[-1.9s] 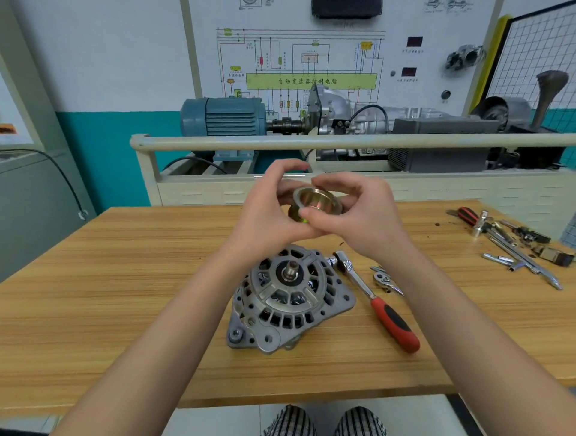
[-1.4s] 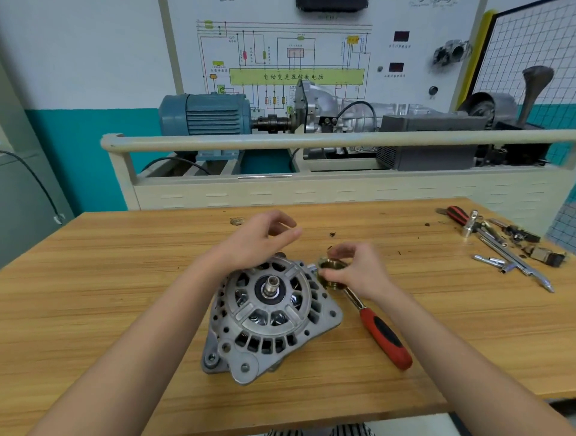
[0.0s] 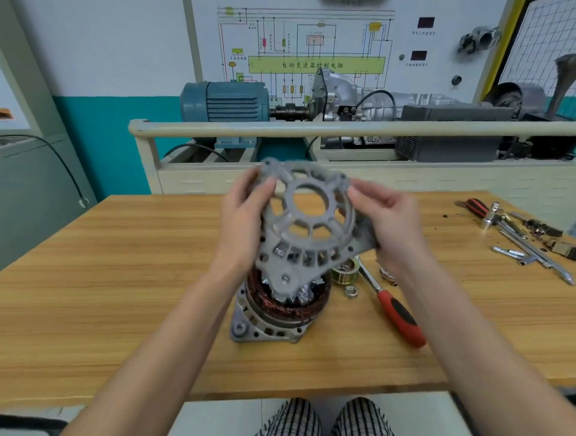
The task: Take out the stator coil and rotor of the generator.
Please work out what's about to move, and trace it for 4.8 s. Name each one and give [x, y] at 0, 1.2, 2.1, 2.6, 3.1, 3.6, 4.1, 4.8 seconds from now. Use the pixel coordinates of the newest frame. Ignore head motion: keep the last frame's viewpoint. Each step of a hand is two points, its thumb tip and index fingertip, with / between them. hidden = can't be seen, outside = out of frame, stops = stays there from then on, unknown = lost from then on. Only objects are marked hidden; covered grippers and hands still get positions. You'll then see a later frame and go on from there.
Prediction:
silver generator end cover: [309, 223] [190, 266] [197, 279] stops
copper stator coil ring: [287, 295] [287, 295] [287, 295] [295, 279] [295, 276] [298, 253] [270, 202] [252, 228]
left hand: [275, 181]/[267, 168] [208, 287]/[223, 261] [299, 311]/[282, 224] [302, 323]/[280, 226] [301, 316]/[279, 228] [303, 296]/[274, 206] [269, 197]/[246, 159] [254, 228]/[242, 202]
right hand: [343, 198]/[342, 189] [232, 218]/[239, 224] [307, 255]/[303, 231] [302, 329]/[306, 241] [305, 322]/[308, 237] [316, 304]/[318, 212] [277, 194]/[284, 171] [258, 231]/[263, 209]

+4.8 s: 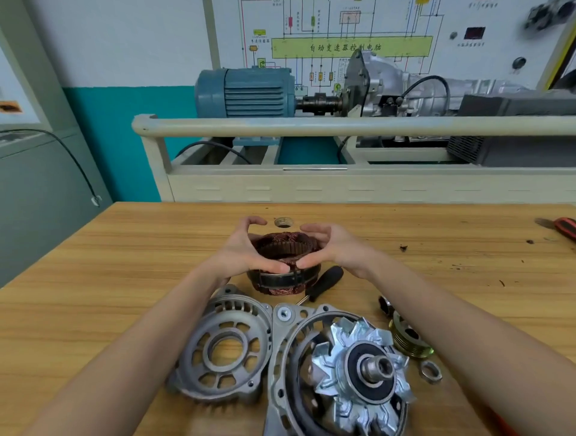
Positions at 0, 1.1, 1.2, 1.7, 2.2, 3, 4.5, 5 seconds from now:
copper stator coil ring: [284, 263] [299, 309] stops
generator housing with rotor: [342, 378] [341, 375] [341, 374] [342, 375] [340, 366] [362, 365] [355, 357] [360, 354]
left hand: [290, 268]/[271, 224] outside/[356, 305] outside/[357, 305] outside/[346, 302] outside/[291, 306] outside/[349, 337] outside/[342, 334] [360, 435]/[344, 330]
right hand: [294, 268]/[296, 231] outside/[359, 318] outside/[360, 317] outside/[368, 312] outside/[368, 318] outside/[392, 343] outside/[391, 316] outside/[393, 316]

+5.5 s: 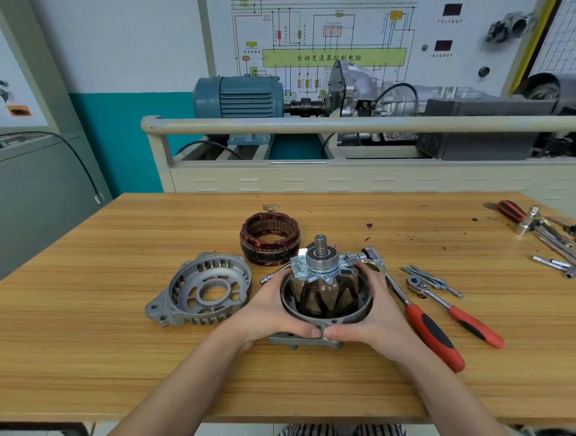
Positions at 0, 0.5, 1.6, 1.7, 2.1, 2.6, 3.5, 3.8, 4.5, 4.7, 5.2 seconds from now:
generator housing with rotor: [324, 296] [325, 296] [319, 292] [318, 293] [320, 292] [316, 293] [330, 276] [337, 286] [329, 298] [328, 296] [339, 291]
left hand: [316, 338]/[310, 273] [319, 338]/[314, 273] [311, 333]/[301, 271] [311, 334]/[300, 272] [316, 331]/[299, 270] [315, 332]/[303, 275] [314, 317]/[307, 231] [331, 329]/[314, 235] [316, 319]/[303, 240] [313, 315]/[305, 244] [286, 305]/[310, 252]
right hand: [325, 341]/[347, 257] [323, 343]/[344, 259] [316, 339]/[336, 267] [317, 339]/[332, 266] [305, 306]/[328, 244] [295, 295]/[331, 246] [332, 253]/[334, 256] [345, 254]/[336, 259] [337, 260]/[323, 276] [336, 266]/[324, 275] [325, 285]/[355, 256]

